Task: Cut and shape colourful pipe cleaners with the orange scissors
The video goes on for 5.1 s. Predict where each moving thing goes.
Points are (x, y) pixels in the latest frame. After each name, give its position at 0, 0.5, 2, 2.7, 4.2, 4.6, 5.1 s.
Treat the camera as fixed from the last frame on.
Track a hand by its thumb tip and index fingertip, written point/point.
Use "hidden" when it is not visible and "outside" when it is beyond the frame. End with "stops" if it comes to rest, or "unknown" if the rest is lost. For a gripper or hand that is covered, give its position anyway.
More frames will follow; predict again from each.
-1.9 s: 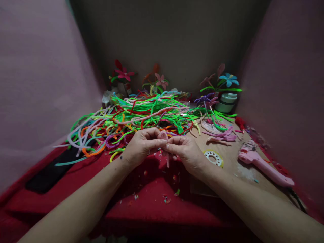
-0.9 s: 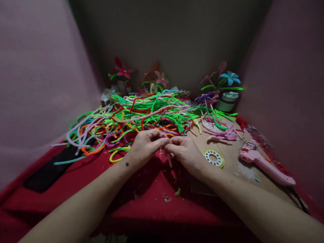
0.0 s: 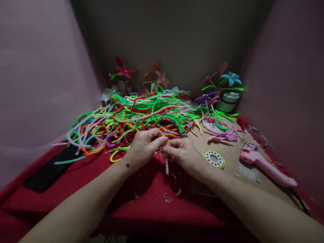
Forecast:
pink pipe cleaner petal: (166, 146) (166, 144) (168, 136) (167, 137) (169, 141) (168, 140) (168, 135)
left hand: (167, 139)/(165, 145) (169, 136)/(167, 143) (172, 142)/(168, 144) (171, 143)/(173, 136) (172, 143)/(165, 153) (172, 144)/(166, 149) (170, 137)/(166, 144)
right hand: (162, 148)/(170, 156) (162, 148)/(170, 155) (169, 140)/(170, 142) (170, 132)/(172, 134) (172, 137)/(170, 142) (172, 133)/(170, 139) (168, 136)/(171, 142)

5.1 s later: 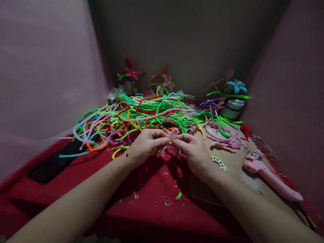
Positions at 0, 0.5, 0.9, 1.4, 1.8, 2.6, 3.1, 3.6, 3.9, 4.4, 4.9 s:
pink pipe cleaner petal: (172, 137) (173, 138) (172, 140) (173, 137) (172, 140) (173, 143) (171, 146) (170, 150) (171, 149) (187, 127) (185, 127)
left hand: (174, 139)/(170, 146) (174, 141)/(174, 143) (171, 143)/(173, 147) (175, 140)/(170, 145) (175, 145)/(176, 136) (172, 139)/(171, 141) (174, 142)/(170, 146) (172, 144)/(170, 148) (171, 141)/(171, 148) (188, 136)/(182, 145) (187, 138)/(183, 146)
right hand: (172, 138)/(174, 144) (174, 140)/(174, 144) (175, 145)/(173, 145) (174, 142)/(175, 146) (171, 143)/(173, 148) (171, 147)/(173, 149) (167, 149)/(172, 153) (165, 153)/(170, 160) (165, 151)/(173, 159) (181, 128)/(183, 132) (182, 129)/(179, 133)

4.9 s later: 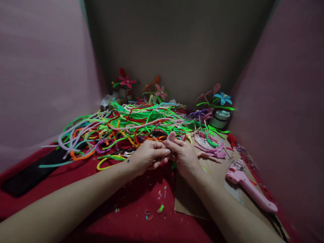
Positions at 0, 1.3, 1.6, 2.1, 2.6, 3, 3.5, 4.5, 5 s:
pink pipe cleaner petal: (171, 139) (159, 151) (160, 152) (162, 150) (165, 145) (164, 145) (163, 146) (159, 150) (159, 154)
left hand: (172, 150)/(168, 158) (164, 150)/(160, 155) (163, 150)/(162, 152) (159, 136)/(158, 141) (166, 152)/(163, 148) (166, 150)/(165, 146) (164, 145)/(162, 149) (158, 151)/(157, 152) (160, 153)/(156, 156)
right hand: (167, 141)/(165, 145) (156, 158)/(159, 162) (157, 158)/(163, 163) (158, 152)/(163, 160) (165, 145)/(164, 151) (164, 144)/(164, 154) (161, 144)/(161, 156) (157, 149)/(159, 162) (155, 155)/(160, 164)

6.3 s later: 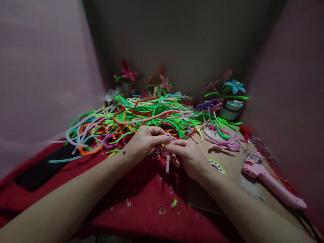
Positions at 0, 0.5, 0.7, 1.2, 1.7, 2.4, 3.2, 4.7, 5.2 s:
pink pipe cleaner petal: (168, 143) (168, 140) (168, 140) (166, 135) (166, 134) (167, 135) (167, 141) (167, 143) (169, 143)
right hand: (165, 148)/(170, 157) (165, 149)/(168, 157) (165, 149)/(169, 157) (167, 147)/(166, 151) (166, 144)/(168, 151) (165, 145)/(166, 154) (164, 146)/(167, 156) (167, 143)/(162, 147) (167, 141)/(162, 145)

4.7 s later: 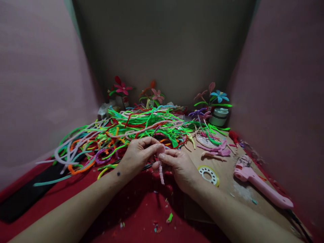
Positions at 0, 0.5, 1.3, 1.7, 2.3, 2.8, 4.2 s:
pink pipe cleaner petal: (160, 154) (162, 154) (162, 154) (161, 155) (163, 154) (162, 155) (166, 149)
left hand: (164, 146)/(163, 151) (165, 145)/(164, 149) (161, 153)/(163, 153) (161, 154)/(162, 155) (162, 153)/(163, 154) (166, 150)/(165, 152) (170, 150)/(160, 159)
right hand: (159, 154)/(156, 159) (160, 153)/(156, 157) (159, 155)/(159, 159) (159, 158)/(161, 164) (160, 159)/(163, 164) (158, 159)/(156, 166) (168, 144)/(165, 148)

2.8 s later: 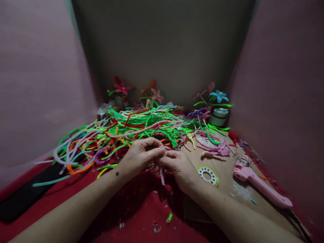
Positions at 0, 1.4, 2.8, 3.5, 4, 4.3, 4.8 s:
pink pipe cleaner petal: (161, 155) (165, 149) (171, 146) stops
left hand: (165, 150)/(164, 152) (169, 150)/(159, 159) (169, 159)/(163, 161) (167, 157)/(162, 159) (166, 158)/(161, 159) (167, 157)/(161, 159) (166, 155)/(162, 163)
right hand: (157, 158)/(156, 165) (168, 144)/(165, 148) (166, 147)/(169, 150) (165, 151)/(170, 150) (165, 152)/(170, 151) (169, 145)/(170, 146) (165, 149)/(167, 148)

